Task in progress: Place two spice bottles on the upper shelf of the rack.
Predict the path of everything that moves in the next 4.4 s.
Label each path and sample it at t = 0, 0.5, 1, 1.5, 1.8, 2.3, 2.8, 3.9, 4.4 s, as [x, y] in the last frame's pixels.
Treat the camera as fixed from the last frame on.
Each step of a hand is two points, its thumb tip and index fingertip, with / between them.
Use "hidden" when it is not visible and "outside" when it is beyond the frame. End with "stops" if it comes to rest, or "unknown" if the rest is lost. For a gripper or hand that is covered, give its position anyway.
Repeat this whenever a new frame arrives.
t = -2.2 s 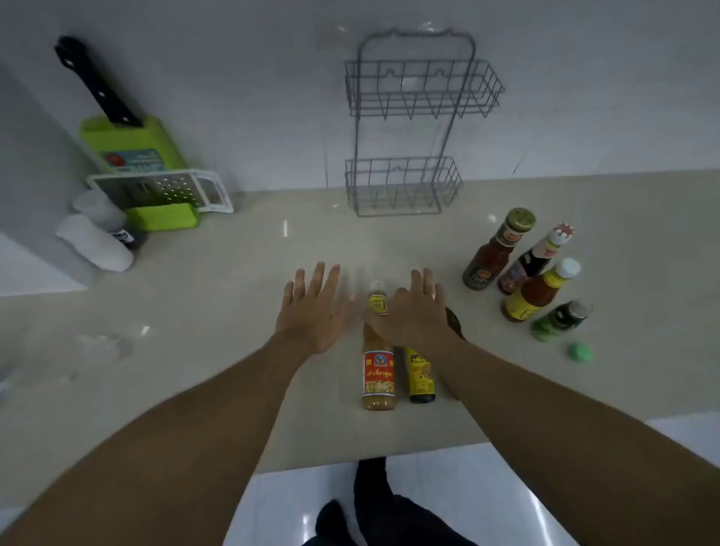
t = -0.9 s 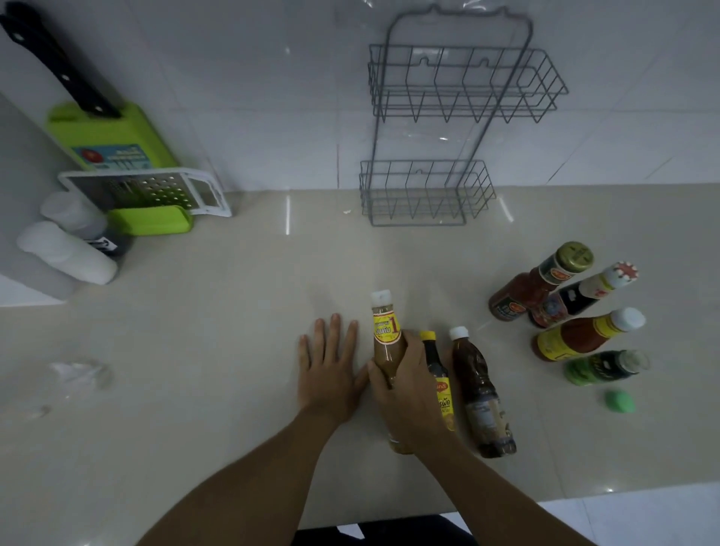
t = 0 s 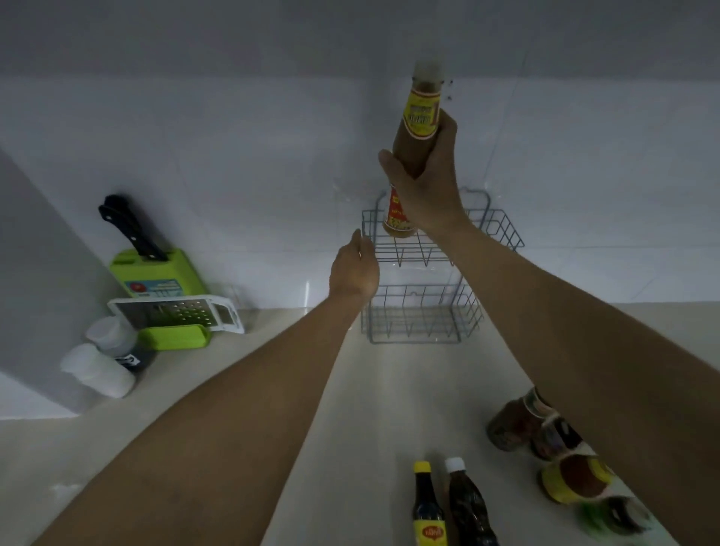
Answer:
tall amber sauce bottle with red label: [413, 155] [386, 193] [386, 196] [386, 196] stops
dark Maggi bottle with yellow cap: [428, 518] [428, 518] [428, 518] [428, 518] [428, 518] [428, 518] [422, 489] [424, 199] [418, 213]
left hand: [365, 238]/[357, 231] [363, 240]/[371, 234] [366, 240]/[371, 234] [374, 251]/[359, 244] [389, 381]/[370, 355] [400, 491]/[380, 450] [393, 476]/[384, 446] [385, 258]/[371, 231] [391, 263]/[375, 234]
right hand: [384, 158]/[422, 118] [363, 201]/[394, 162] [375, 239]/[389, 203] [373, 243]/[396, 198] [409, 339]/[422, 326] [403, 518]/[439, 485] [404, 491]/[424, 481] [409, 200]/[429, 170] [405, 244]/[417, 194]

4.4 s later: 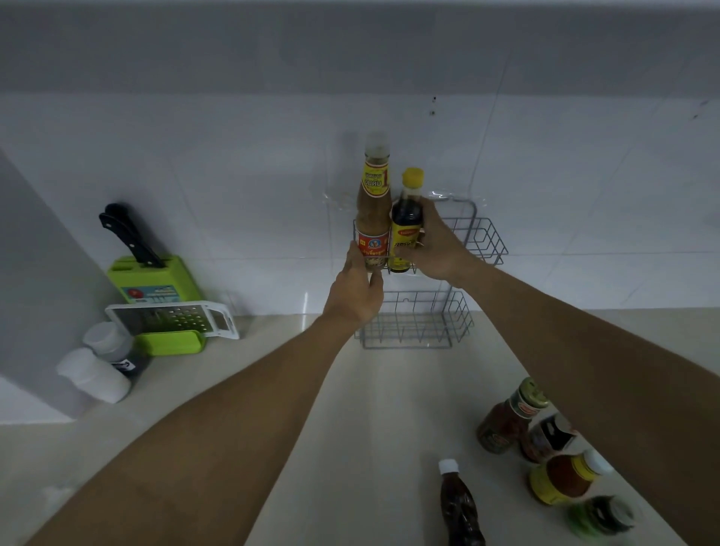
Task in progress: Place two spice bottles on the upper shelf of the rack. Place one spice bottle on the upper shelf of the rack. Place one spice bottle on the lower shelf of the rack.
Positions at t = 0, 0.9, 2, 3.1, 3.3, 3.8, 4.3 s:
dark plastic bottle with white cap: [460, 512] [460, 512] [450, 346] [439, 220] stops
left hand: [381, 270]/[365, 242] [412, 438]/[397, 404] [405, 377]/[376, 347] [386, 282]/[356, 242] [387, 282]/[356, 240] [416, 327]/[382, 294] [529, 433]/[526, 410]
right hand: [394, 252]/[405, 204] [426, 440]/[452, 418] [443, 338]/[450, 319] [426, 234]/[438, 197] [424, 231]/[439, 196] [454, 244]/[480, 211] [508, 398]/[507, 376]

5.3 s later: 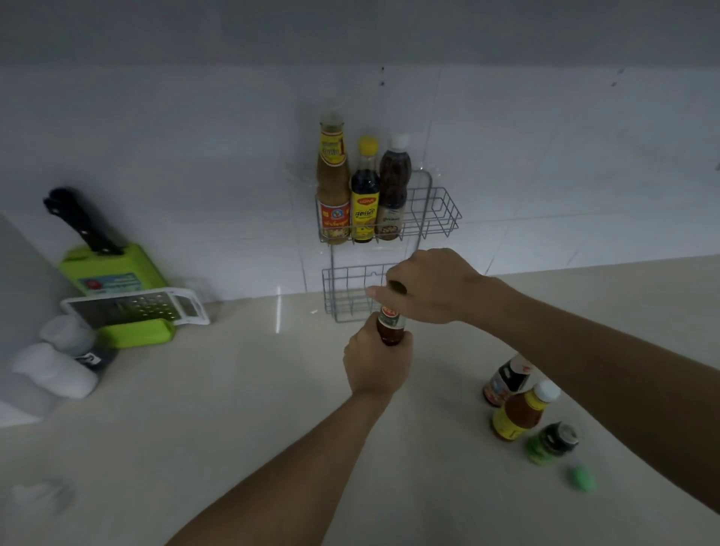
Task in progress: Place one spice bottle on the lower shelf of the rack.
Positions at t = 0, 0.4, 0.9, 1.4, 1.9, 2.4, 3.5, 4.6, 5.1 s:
red sauce bottle with gold cap: [390, 326] [378, 330] [373, 313] [360, 274] [342, 274] [336, 278] stops
dark sauce bottle with red-and-white cap: [507, 381] [507, 381] [507, 381] [507, 381] [507, 381] [507, 381] [507, 381] [468, 319] [423, 319]
left hand: [404, 336]/[395, 336] [393, 339]/[386, 337] [391, 324]/[365, 305] [351, 326]/[326, 303] [340, 316]/[334, 295] [340, 320]/[330, 288] [450, 363]/[442, 326] [473, 338]/[459, 333] [436, 334]/[423, 331]
right hand: [371, 284]/[405, 292] [354, 289]/[389, 297] [354, 322]/[358, 304] [356, 272]/[361, 254] [339, 277]/[345, 262] [329, 268]/[333, 250] [452, 285]/[453, 279] [471, 278]/[486, 289] [422, 263]/[438, 278]

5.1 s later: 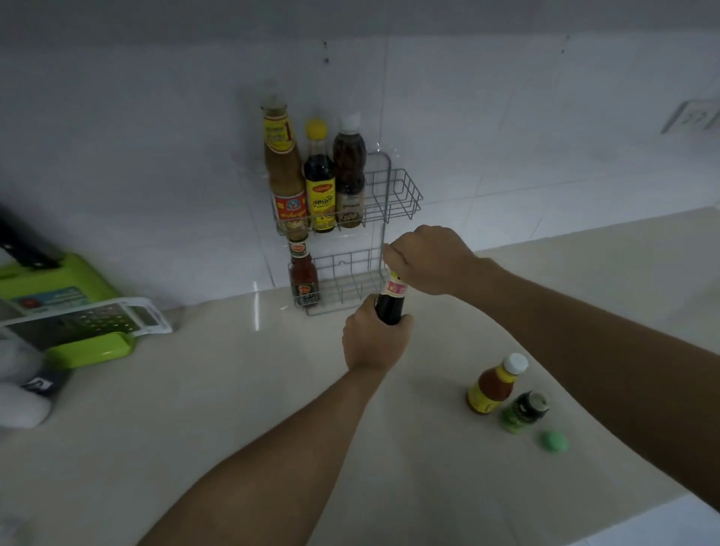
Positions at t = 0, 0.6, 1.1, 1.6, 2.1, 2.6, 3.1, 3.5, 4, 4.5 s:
dark sauce bottle with red-and-white cap: [389, 306] [369, 308] [354, 282] [328, 265] stops
chili sauce bottle with yellow label: [495, 385] [495, 385] [495, 385] [495, 385] [495, 385] [495, 385] [495, 385] [494, 382] [427, 329] [389, 321]
left hand: [405, 319]/[392, 318] [379, 318]/[364, 313] [363, 318]/[334, 298] [323, 313]/[310, 293] [327, 312]/[305, 290] [362, 320]/[348, 300] [492, 402]/[480, 346] [507, 400]/[505, 376] [448, 341]/[428, 337] [407, 335]/[392, 332]
right hand: [385, 248]/[403, 263] [360, 251]/[393, 276] [349, 280]/[355, 266] [328, 263]/[327, 254] [327, 268]/[327, 242] [348, 267]/[355, 232] [475, 324]/[483, 307] [497, 361]/[525, 371] [430, 279]/[452, 294] [371, 274]/[403, 289]

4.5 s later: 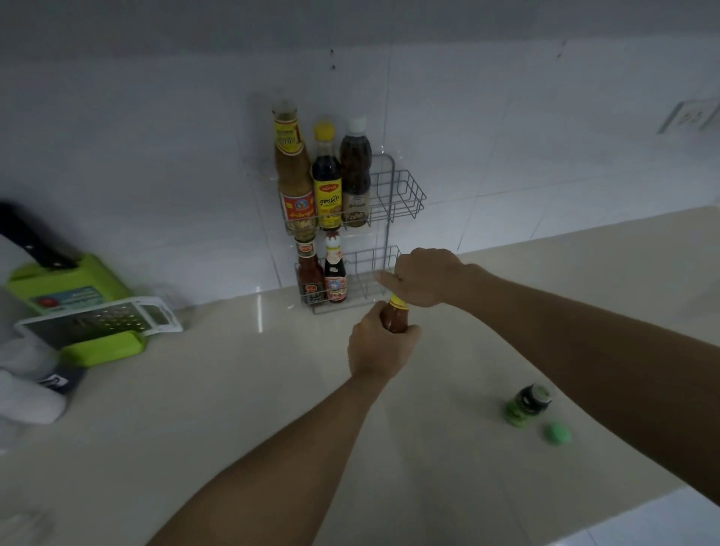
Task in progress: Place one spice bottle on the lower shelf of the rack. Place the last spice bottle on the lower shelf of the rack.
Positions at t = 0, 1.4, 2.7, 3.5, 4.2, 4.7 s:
chili sauce bottle with yellow label: [395, 316] [375, 297] [356, 268] stops
small dark bottle with green label: [526, 404] [526, 404] [526, 404] [525, 405] [495, 372] [456, 338]
green bottle cap: [558, 433] [558, 433] [558, 433] [558, 433] [558, 433] [512, 371]
left hand: [413, 330]/[398, 327] [358, 311]/[349, 291] [336, 298]/[310, 306] [537, 428]/[536, 388] [522, 388]/[505, 374] [476, 346]/[459, 336]
right hand: [378, 271]/[408, 285] [369, 280]/[374, 276] [350, 260]/[364, 245] [526, 378]/[538, 363] [526, 396]/[528, 374] [506, 373]/[508, 364]

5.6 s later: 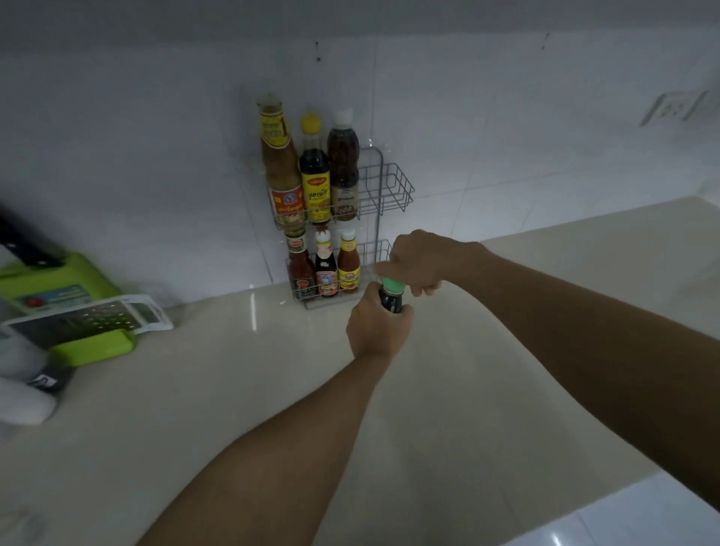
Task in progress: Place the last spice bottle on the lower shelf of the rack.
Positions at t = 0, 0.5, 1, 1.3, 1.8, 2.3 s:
small dark bottle with green label: [390, 303] [377, 303] [370, 301] [371, 272] [365, 260] [365, 262]
green bottle cap: [393, 285] [381, 288] [373, 277] [378, 251] [368, 245] [368, 248]
left hand: [406, 304]/[389, 294] [391, 307]/[375, 294] [382, 311]/[361, 292] [379, 302]/[340, 270] [334, 300]/[303, 284] [328, 295]/[290, 289]
right hand: [375, 270]/[402, 283] [355, 271]/[390, 279] [351, 288]/[388, 290] [368, 267]/[382, 262] [366, 257]/[367, 241] [363, 262]/[374, 227]

